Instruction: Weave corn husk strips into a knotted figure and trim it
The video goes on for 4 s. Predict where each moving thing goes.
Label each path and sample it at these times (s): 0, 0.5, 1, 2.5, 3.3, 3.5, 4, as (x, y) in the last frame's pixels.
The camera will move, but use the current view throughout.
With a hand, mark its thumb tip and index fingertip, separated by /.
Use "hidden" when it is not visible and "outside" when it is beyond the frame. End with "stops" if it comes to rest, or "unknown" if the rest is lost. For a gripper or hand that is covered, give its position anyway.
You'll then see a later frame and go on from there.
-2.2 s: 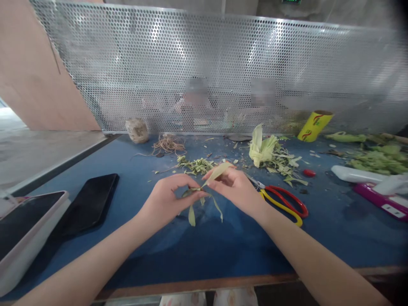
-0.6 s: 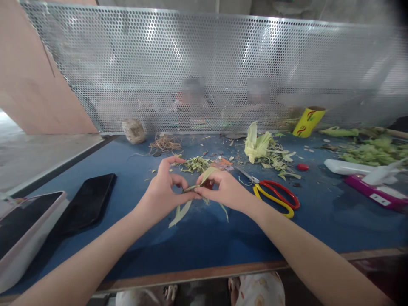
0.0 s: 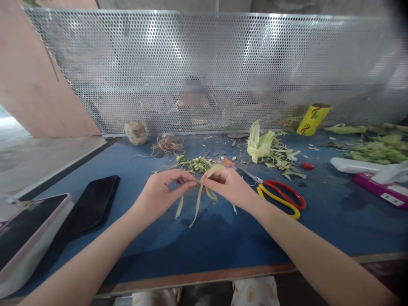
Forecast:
left hand: (194, 184)/(194, 186) (198, 187)/(196, 185) (198, 187)/(195, 194) (197, 186)/(197, 186) (201, 192)/(202, 198) (202, 189)/(205, 189) (204, 192)/(206, 192)
right hand: (201, 182)/(200, 187) (203, 175)/(202, 181) (202, 184)/(203, 187) (206, 181)/(207, 172) (209, 183)/(208, 169) (208, 184)/(206, 175) (208, 173)/(208, 184)

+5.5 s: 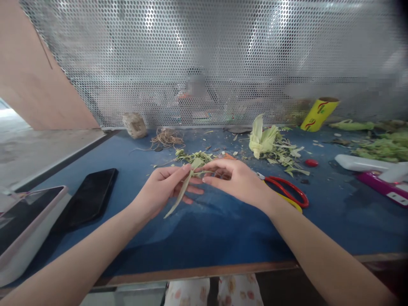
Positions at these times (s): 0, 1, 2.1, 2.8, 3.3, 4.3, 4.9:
knotted corn husk strips: (193, 171) (198, 171) (207, 175) (205, 173) (206, 176) (206, 170) (208, 171)
left hand: (194, 167)/(201, 177) (194, 171)/(195, 173) (204, 185)/(204, 183) (202, 180)/(201, 186) (204, 182)/(209, 177) (206, 182)/(202, 190) (206, 186)/(199, 193)
right hand: (205, 182)/(199, 173) (201, 175)/(203, 180) (208, 163)/(205, 171) (209, 165)/(212, 167) (204, 173)/(208, 175) (203, 177)/(211, 182) (205, 174)/(208, 179)

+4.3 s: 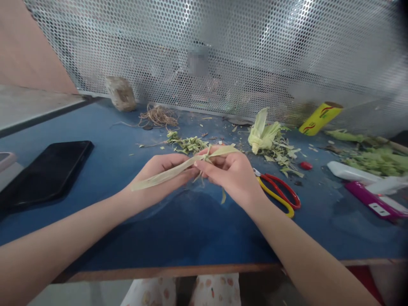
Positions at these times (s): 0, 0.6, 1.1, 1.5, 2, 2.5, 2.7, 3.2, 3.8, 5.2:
knotted corn husk strips: (201, 158) (203, 159) (206, 156) (200, 159) (202, 157) (197, 156) (198, 160) (189, 154) (190, 153) (199, 176)
right hand: (198, 165)/(206, 173) (200, 163)/(203, 169) (203, 160)/(207, 166) (199, 162)/(200, 168) (205, 154)/(208, 164) (208, 151)/(198, 165) (208, 151)/(190, 162) (199, 165)/(185, 156) (208, 156)/(194, 148) (199, 173)/(199, 173)

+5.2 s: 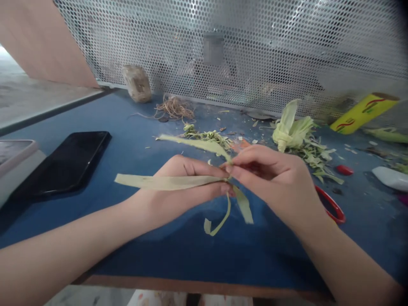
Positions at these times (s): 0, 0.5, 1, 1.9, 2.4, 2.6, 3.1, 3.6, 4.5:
knotted corn husk strips: (228, 177) (232, 178) (231, 180) (216, 167) (221, 166) (219, 167) (213, 164) (217, 176) (222, 175)
left hand: (231, 190)/(236, 186) (232, 173)/(245, 175) (232, 171)/(241, 179) (218, 164)/(219, 163) (223, 173)/(220, 167) (223, 173)/(219, 166) (219, 168)/(216, 164) (221, 187)/(223, 190) (220, 178)/(223, 190)
right hand: (229, 172)/(228, 173) (239, 159)/(242, 171) (239, 162)/(237, 168) (225, 185)/(218, 189) (226, 162)/(227, 166) (224, 164)/(225, 172) (232, 176)/(224, 175) (225, 180)/(225, 182) (240, 180)/(228, 171)

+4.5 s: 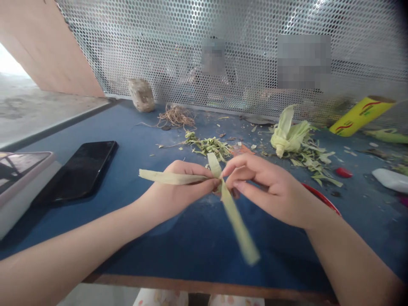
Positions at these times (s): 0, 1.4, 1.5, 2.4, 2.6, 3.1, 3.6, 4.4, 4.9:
knotted corn husk strips: (221, 180) (205, 209) (202, 233) (216, 180) (214, 181) (213, 184) (214, 190) (213, 198) (205, 163)
left hand: (219, 183)/(222, 194) (231, 186)/(248, 178) unknown
right hand: (237, 185)/(226, 177) (206, 217)/(198, 208) (209, 221)/(208, 222) (232, 184)/(220, 173) (234, 189)/(225, 185) (240, 193)/(221, 191) (239, 195)/(223, 193) (226, 219)/(206, 224) (243, 180)/(248, 174)

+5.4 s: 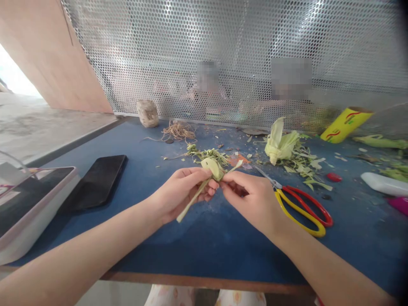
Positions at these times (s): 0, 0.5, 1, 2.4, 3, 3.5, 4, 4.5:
knotted corn husk strips: (215, 173) (211, 177) (204, 169) (214, 174) (221, 170) (225, 172) (226, 173) (217, 178)
left hand: (215, 175)/(215, 183) (225, 189)/(219, 184) (211, 172)/(204, 175) (213, 167)/(216, 173) (216, 173)/(213, 167) (216, 181)/(215, 166) (224, 192)/(228, 177) (220, 184)/(219, 182)
right hand: (224, 186)/(220, 189) (225, 190)/(222, 194) (238, 185)/(240, 189) (220, 181)/(214, 176) (223, 173)/(220, 172) (223, 174)/(223, 175) (226, 171)/(216, 171) (228, 171)/(212, 160)

